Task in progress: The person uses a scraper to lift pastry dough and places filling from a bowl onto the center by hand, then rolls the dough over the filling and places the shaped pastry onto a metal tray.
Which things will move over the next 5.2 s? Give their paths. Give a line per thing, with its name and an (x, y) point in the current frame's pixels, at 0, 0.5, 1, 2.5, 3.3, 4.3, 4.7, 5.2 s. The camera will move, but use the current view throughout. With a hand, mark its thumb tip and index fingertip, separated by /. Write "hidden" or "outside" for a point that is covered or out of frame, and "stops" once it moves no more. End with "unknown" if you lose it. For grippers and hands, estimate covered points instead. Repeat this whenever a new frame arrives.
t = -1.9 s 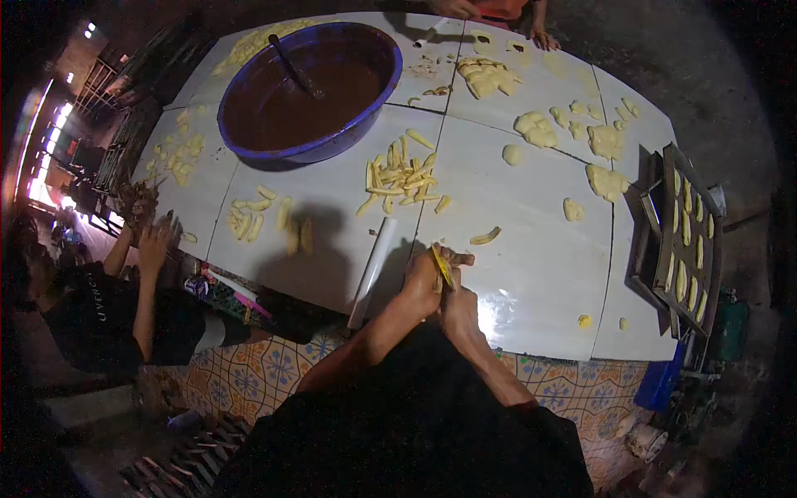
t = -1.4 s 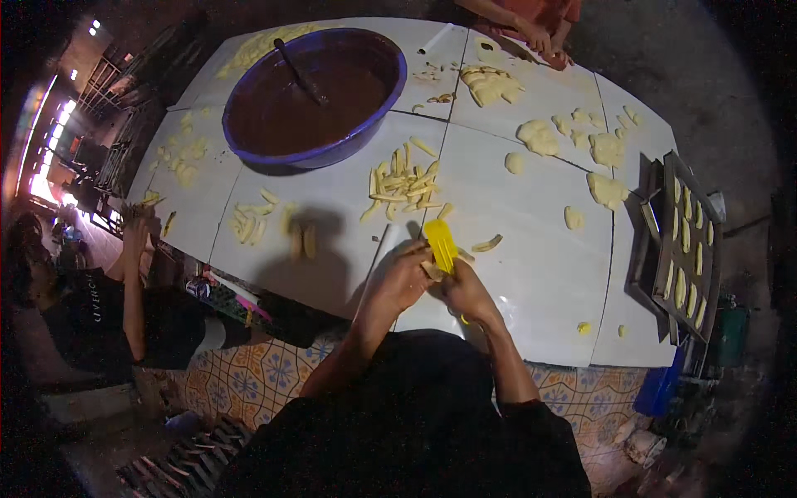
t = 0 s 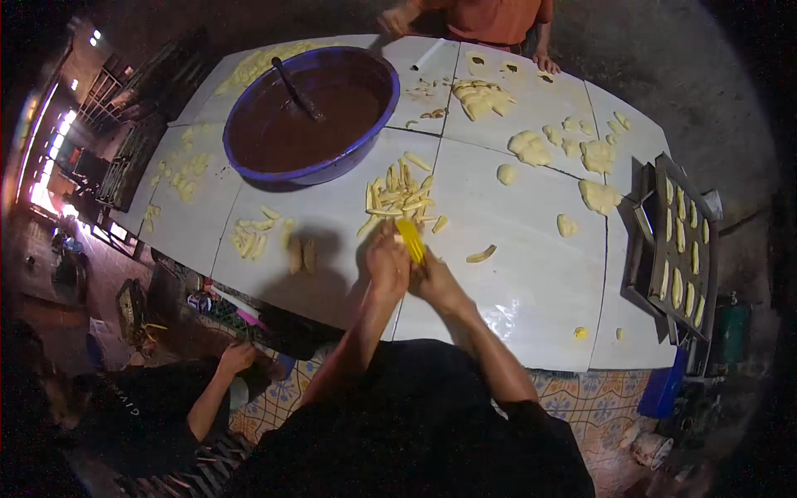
yellow plastic scraper: (411, 242) (502, 243) (471, 225) (426, 285) (417, 286) (464, 261) (454, 286) (437, 290)
curved banana slice: (481, 255) (481, 255) (457, 242) hidden hidden hidden hidden hidden
peeled banana piece: (295, 255) (295, 255) (295, 255) (405, 261) (408, 272) (432, 283) (435, 275) (427, 276)
left hand: (387, 222)/(402, 216) (342, 226)/(333, 215) (410, 261)/(411, 248) (399, 234)/(407, 235) (397, 251)/(403, 255) (428, 253)/(441, 256) (428, 249)/(434, 251) (420, 253)/(423, 259)
right hand: (407, 269)/(419, 249) (486, 261)/(492, 250) (467, 246)/(477, 229) (431, 297)/(430, 281) (422, 313)/(427, 297) (453, 282)/(454, 269) (456, 307)/(459, 294) (445, 320)/(445, 297)

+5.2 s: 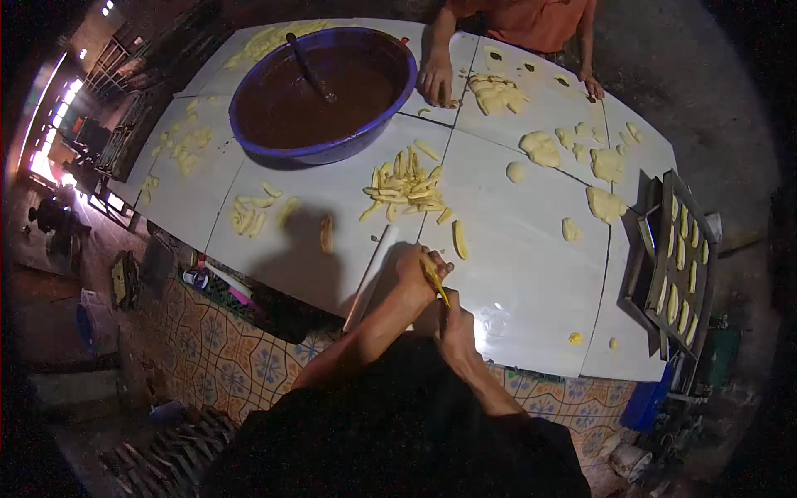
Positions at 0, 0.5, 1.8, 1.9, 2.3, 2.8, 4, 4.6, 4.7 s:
yellow plastic scraper: (436, 281) (438, 281) (456, 264) (459, 258) (476, 263) (471, 283) (505, 268) (470, 225) (481, 200)
peeled banana piece: (428, 266) (433, 276) (428, 261) (430, 262) (437, 262) (445, 265) (453, 269) hidden hidden
left hand: (421, 242)/(424, 248) (432, 250)/(435, 260) (421, 234)/(435, 241) (425, 241)/(438, 245) (429, 235)/(436, 235) (430, 265)/(438, 243) (463, 283)/(461, 261) (449, 242)/(458, 231) (450, 246)/(453, 238)
right hand: (442, 313)/(444, 289) (439, 310)/(445, 289) (443, 281)/(446, 276) (446, 276)/(448, 270) (468, 282)/(466, 279) (474, 302)/(472, 301) (502, 287)/(495, 289) (483, 241)/(492, 224) (477, 218)/(484, 205)

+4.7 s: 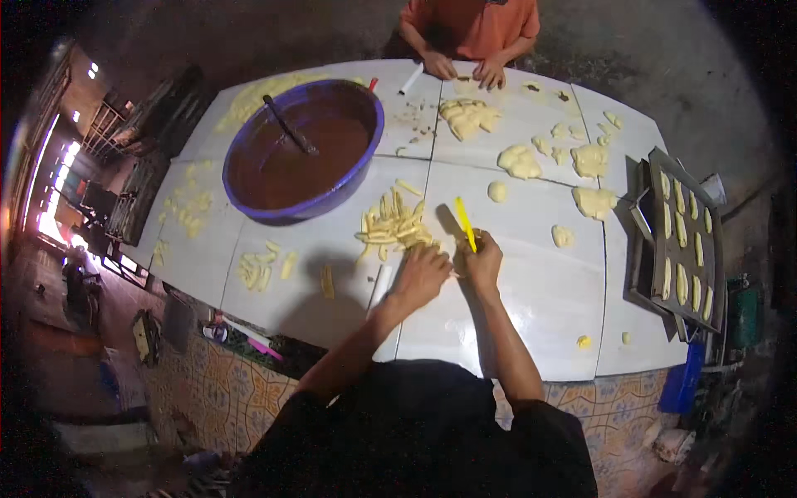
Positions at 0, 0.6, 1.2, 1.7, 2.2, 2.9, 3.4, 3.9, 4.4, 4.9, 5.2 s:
yellow plastic scraper: (466, 224) (450, 298) (430, 304) (431, 303) (437, 300) (464, 296) (463, 298) (452, 321) (445, 292) (435, 244) (414, 222)
peeled banana piece: (329, 281) (329, 281) (329, 281) (329, 281) (329, 281) (329, 281) (329, 281) (329, 281) (339, 286) (350, 292) (384, 286)
peeled banana half: (451, 270) (421, 268) (422, 288) (424, 293) (429, 295) (424, 284) (438, 296) (452, 287) (428, 282) hidden hidden
left hand: (444, 273)/(446, 265) (414, 248)/(426, 249) (419, 264)/(426, 269) (426, 274)/(433, 281) (428, 280)/(440, 292) (419, 268)/(435, 262) (438, 305)/(436, 285) (436, 293)/(439, 287) (339, 269)/(327, 257) (344, 269)/(342, 261) (381, 263)/(383, 264)
right hand: (465, 242)/(470, 229) (450, 315)/(451, 303) (434, 331)/(439, 306) (431, 331)/(440, 308) (433, 321)/(443, 301) (452, 314)/(456, 314) (465, 329)/(471, 312) (461, 343)/(465, 330) (470, 288)/(454, 279) (446, 265)/(443, 249) (426, 235)/(422, 235)

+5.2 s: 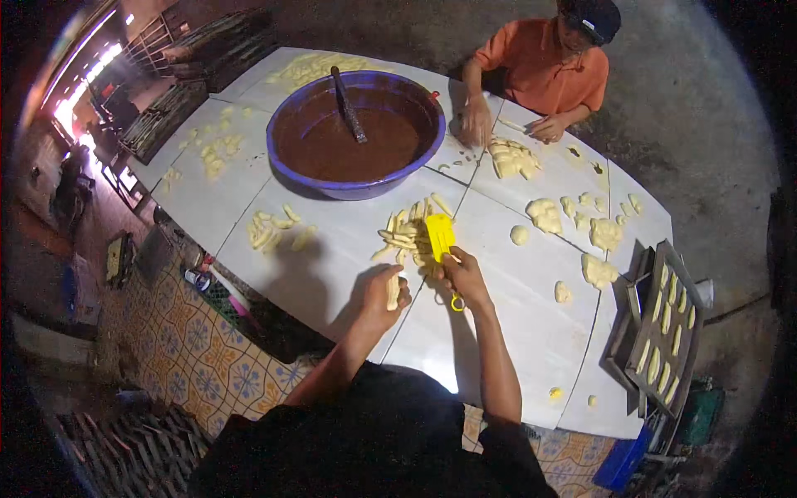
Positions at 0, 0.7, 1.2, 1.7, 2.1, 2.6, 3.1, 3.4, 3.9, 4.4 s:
yellow plastic scraper: (441, 239) (417, 317) (414, 317) (430, 312) (452, 307) (458, 319) (432, 326) (425, 323) stops
peeled banana piece: (394, 290) (409, 295) (409, 303) (423, 310) (433, 321) (438, 308) (415, 302) (416, 305) (418, 310) (424, 315)
left hand: (397, 267)/(398, 268) (399, 273)/(406, 276) (400, 285)/(403, 292) (426, 291)/(429, 296) (432, 291)/(442, 294) (432, 284)/(439, 278) (413, 275)/(423, 282) (416, 281)/(421, 285) (415, 288)/(417, 288) (426, 292)/(430, 297)
right hand: (448, 255)/(443, 254) (421, 345)/(425, 318) (414, 344)/(420, 326) (416, 336)/(428, 315) (437, 327)/(440, 316) (450, 334)/(452, 331) (430, 338)/(434, 326) (426, 347)/(431, 325) stops

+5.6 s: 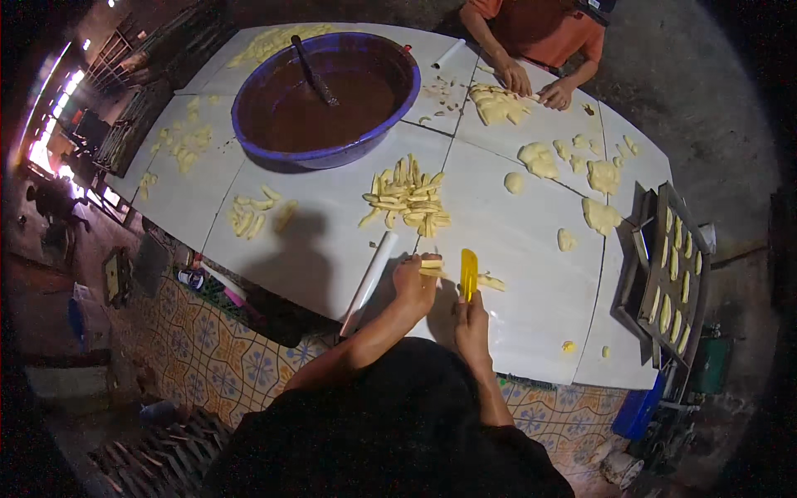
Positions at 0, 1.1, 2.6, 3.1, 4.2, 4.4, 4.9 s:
yellow plastic scraper: (468, 274) (469, 278) (438, 282) (439, 288) (525, 274) (524, 276) (435, 285)
peeled banana half: (492, 283) (492, 283) (492, 283) hidden (484, 261) (472, 267) (440, 254)
left hand: (420, 253)/(425, 254) (414, 287)/(418, 268) (433, 289)/(436, 283) (388, 250)/(400, 236) (475, 274)/(480, 259) (471, 260)/(481, 242) (435, 224)/(438, 223)
right hand: (462, 295)/(463, 290) (465, 301)/(464, 293) (439, 316)/(448, 289) (470, 294)/(458, 283) (511, 294)/(510, 290) (506, 297)/(508, 288) (451, 306)/(449, 294)

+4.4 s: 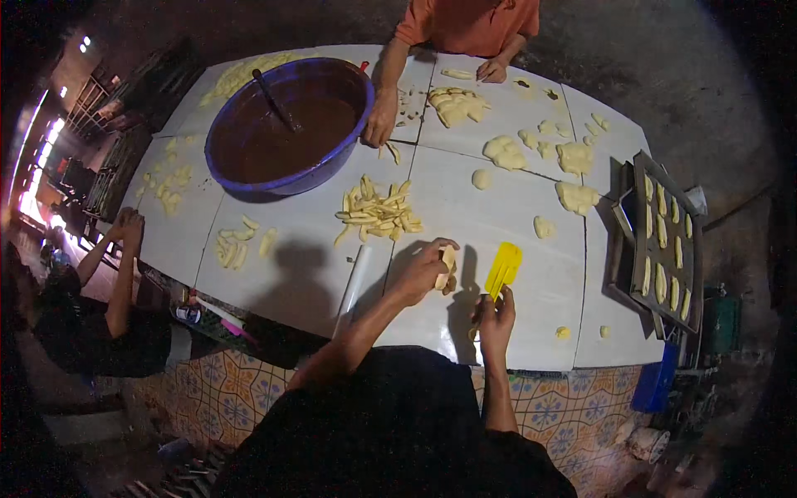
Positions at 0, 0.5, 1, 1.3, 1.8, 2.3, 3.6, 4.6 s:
yellow plastic scraper: (503, 270) (411, 290) (411, 288) (416, 284) (426, 278) (429, 264) (442, 273) (403, 215)
peeled banana half: (445, 268) (409, 259) (411, 269) (418, 272) (421, 289) (429, 283) (447, 265) hidden
left hand: (447, 261)/(455, 243) (404, 231)/(407, 230) (402, 245)/(407, 248) (410, 249)/(416, 256) (417, 257)/(427, 261) (420, 259)/(435, 253) (433, 278)/(436, 273) (268, 233)/(242, 230)
right hand: (488, 293)/(490, 284) (429, 309)/(427, 297) (429, 307)/(425, 302) (433, 305)/(429, 304) (437, 291)/(431, 294) (437, 285)/(433, 287) (448, 291)/(448, 282) (435, 224)/(422, 215)

